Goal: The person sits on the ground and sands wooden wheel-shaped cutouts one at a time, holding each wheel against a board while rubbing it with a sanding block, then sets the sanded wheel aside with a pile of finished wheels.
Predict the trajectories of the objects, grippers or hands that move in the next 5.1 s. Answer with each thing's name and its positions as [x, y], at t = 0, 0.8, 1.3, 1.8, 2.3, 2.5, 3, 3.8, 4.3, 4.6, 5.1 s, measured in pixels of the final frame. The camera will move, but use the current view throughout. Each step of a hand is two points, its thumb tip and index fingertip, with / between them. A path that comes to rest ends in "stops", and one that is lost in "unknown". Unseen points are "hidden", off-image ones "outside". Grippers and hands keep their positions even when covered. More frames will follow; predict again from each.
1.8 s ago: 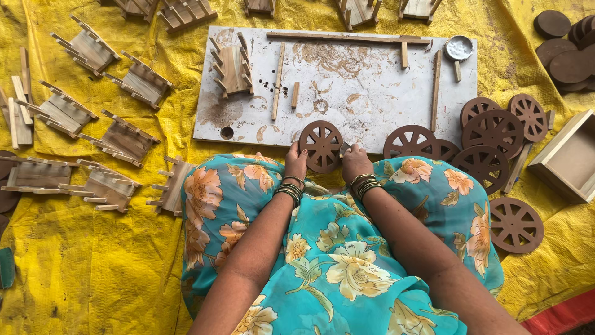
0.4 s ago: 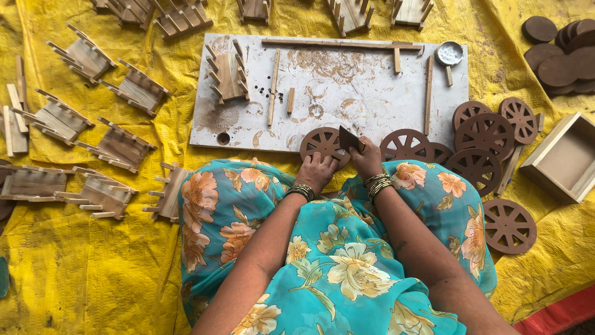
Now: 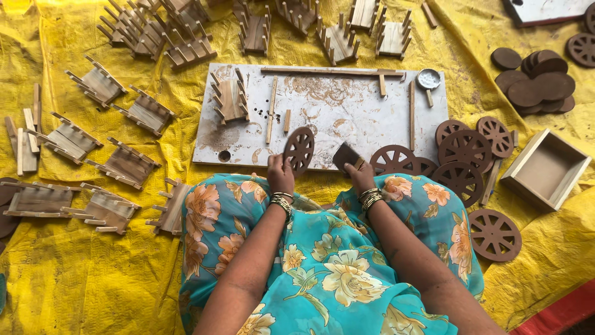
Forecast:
brown spoked wooden wheel: [298, 152] [309, 170] [313, 168] [320, 175] [314, 166] [306, 159] [310, 159] [319, 166] [324, 168] [322, 170] [316, 165]
dark sandpaper piece: [347, 157] hidden hidden [324, 162] [329, 157] [311, 166] [313, 171] [302, 167] [305, 158] [343, 153] [336, 154]
left hand: [288, 155]/[285, 152] [302, 174]/[295, 163] [306, 179]/[306, 167] [312, 183]/[312, 167] [308, 178]/[305, 161] [301, 174]/[294, 158] [305, 173]/[300, 154] [306, 178]/[302, 163] [311, 176]/[308, 161] [311, 179]/[307, 162] [306, 175]/[300, 160]
right hand: [340, 158]/[339, 157] [322, 189]/[307, 173] [319, 201]/[307, 171] [324, 184]/[313, 160] [328, 171]/[320, 158] [318, 177]/[306, 165] [323, 175]/[314, 169] [322, 179]/[307, 167] [321, 174]/[305, 161] [338, 164]/[333, 148] [329, 180]/[327, 157]

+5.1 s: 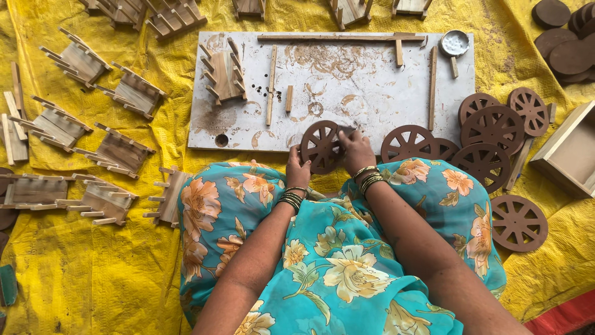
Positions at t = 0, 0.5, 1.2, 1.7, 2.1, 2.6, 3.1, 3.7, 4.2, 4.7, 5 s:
dark sandpaper piece: [344, 134] [341, 143] [315, 157] [328, 141] [340, 144] [325, 139] [354, 127] [336, 130] [339, 128] [322, 145] [337, 133]
left hand: [311, 158]/[304, 142] [307, 156]/[298, 138] [306, 155]/[295, 134] [311, 149]/[300, 141] [309, 147]/[304, 139] [318, 163]/[311, 146] [315, 164]/[311, 146] [315, 163]/[309, 143] [314, 162]/[308, 141] [316, 159]/[314, 147] [323, 159]/[313, 145]
right hand: [336, 163]/[335, 138] [341, 165]/[333, 147] [325, 170]/[313, 154] [334, 152]/[329, 142] [344, 149]/[344, 142] [332, 148]/[323, 135] [347, 146]/[348, 127] [339, 150]/[336, 130] [345, 141]/[343, 131] [333, 160]/[322, 133] [349, 139]/[336, 120]

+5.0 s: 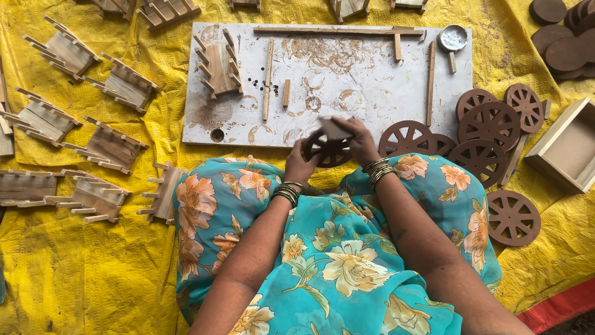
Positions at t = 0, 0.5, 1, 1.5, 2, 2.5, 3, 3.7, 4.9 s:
brown spoked wooden wheel: [329, 147] [324, 142] [328, 142] [328, 141] [329, 140] [326, 143] [316, 136] stops
dark sandpaper piece: [335, 128] [355, 128] [362, 116] [309, 135] [313, 133] [328, 122] [319, 140] [340, 132] [344, 120]
left hand: [320, 154]/[310, 140] [310, 152]/[308, 146] [314, 153]/[309, 145] [308, 154]/[305, 143] [310, 153]/[306, 143] [312, 153]/[306, 141] [303, 148]/[296, 139] stops
right hand: [347, 135]/[334, 116] [369, 134]/[367, 117] [365, 123]/[366, 120] [328, 147]/[321, 135] [332, 147]/[317, 132] [339, 143]/[328, 126] [337, 155]/[321, 140] [342, 155]/[336, 137] [338, 136]/[339, 133]

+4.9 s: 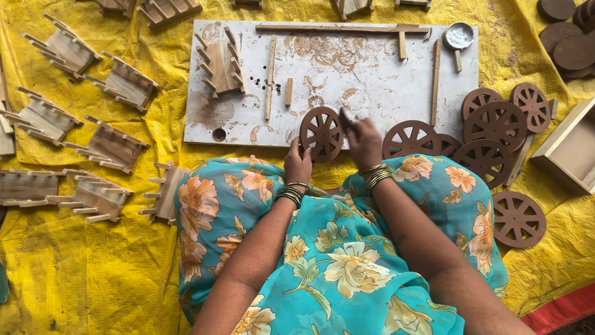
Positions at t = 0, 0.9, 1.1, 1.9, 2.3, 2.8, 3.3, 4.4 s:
brown spoked wooden wheel: [322, 134] [323, 133] [323, 134] [324, 134] [321, 131] [327, 141] [326, 139] [329, 105]
dark sandpaper piece: [347, 119] [321, 139] [341, 126] [349, 138] [331, 138] [330, 123] [322, 133] [347, 99]
left hand: [309, 149]/[300, 137] [311, 151]/[297, 132] [312, 152]/[300, 132] [306, 139]/[297, 130] [313, 152]/[306, 137] [318, 154]/[309, 131] [315, 153]/[304, 130] [318, 118]/[315, 106]
right hand: [341, 136]/[342, 132] [329, 153]/[322, 139] [341, 146]/[337, 135] [342, 150]/[343, 145] [334, 154]/[330, 138] [334, 138]/[325, 128] [333, 150]/[320, 136] [345, 113]/[339, 105]

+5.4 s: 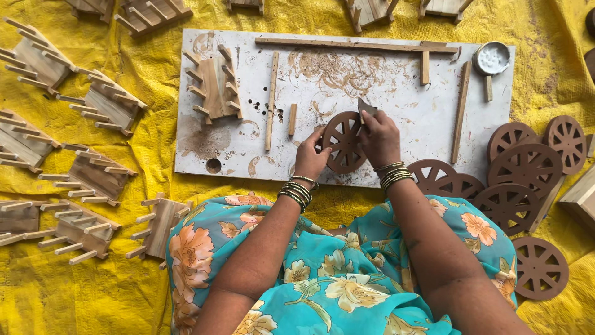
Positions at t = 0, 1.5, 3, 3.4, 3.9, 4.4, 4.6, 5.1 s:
brown spoked wooden wheel: [345, 142] [338, 134] [284, 154] [268, 159] [318, 165] [332, 170] [326, 171] [311, 167]
dark sandpaper piece: [366, 110] [363, 117] [390, 180] [404, 200] [426, 210] [398, 195] [396, 193] [367, 173]
left hand: [331, 149]/[326, 129] [324, 142]/[315, 122] [278, 167]/[262, 155] [265, 179]/[245, 164] [308, 190]/[289, 168] [324, 195]/[305, 172] [315, 196]/[300, 175] [300, 190]/[287, 172]
right hand: [352, 132]/[351, 116] [345, 140]/[349, 136] [393, 181]/[391, 174] [417, 207]/[410, 196] [438, 216]/[421, 190] [417, 206]/[397, 187] [408, 198]/[400, 184] [381, 179]/[367, 171]

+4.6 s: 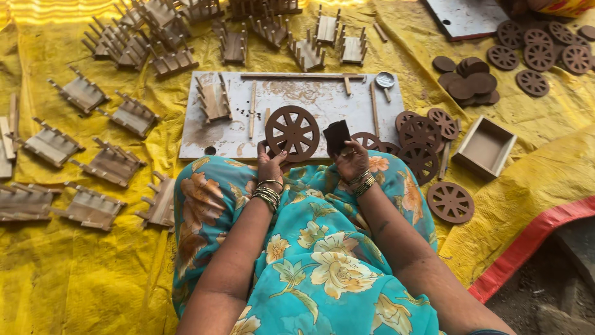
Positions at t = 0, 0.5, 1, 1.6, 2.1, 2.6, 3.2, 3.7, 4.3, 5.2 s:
brown spoked wooden wheel: [292, 133] [282, 140] [277, 143] [279, 135] [283, 138] [283, 137] [292, 144] [284, 149] [283, 157] [286, 156]
dark sandpaper piece: [337, 137] [320, 138] [320, 134] [281, 129] [287, 133] [287, 131] [297, 140] [316, 132] [302, 151] [289, 157]
left hand: [286, 152]/[275, 139] [276, 159]/[265, 147] [273, 158]/[262, 149] [273, 153]/[262, 144] [276, 154]/[267, 145] [276, 154]/[266, 145] [282, 158]/[275, 148] [279, 156]/[272, 147] [278, 166]/[272, 158] [278, 170]/[269, 159]
right hand: [344, 137]/[339, 132] [330, 139]/[320, 138] [324, 136]/[320, 127] [305, 167]/[299, 168] [308, 190]/[312, 194] [308, 192]/[315, 194] [308, 145]/[318, 131] [310, 140]/[314, 140] [298, 157]/[304, 161] [292, 159]/[290, 158]

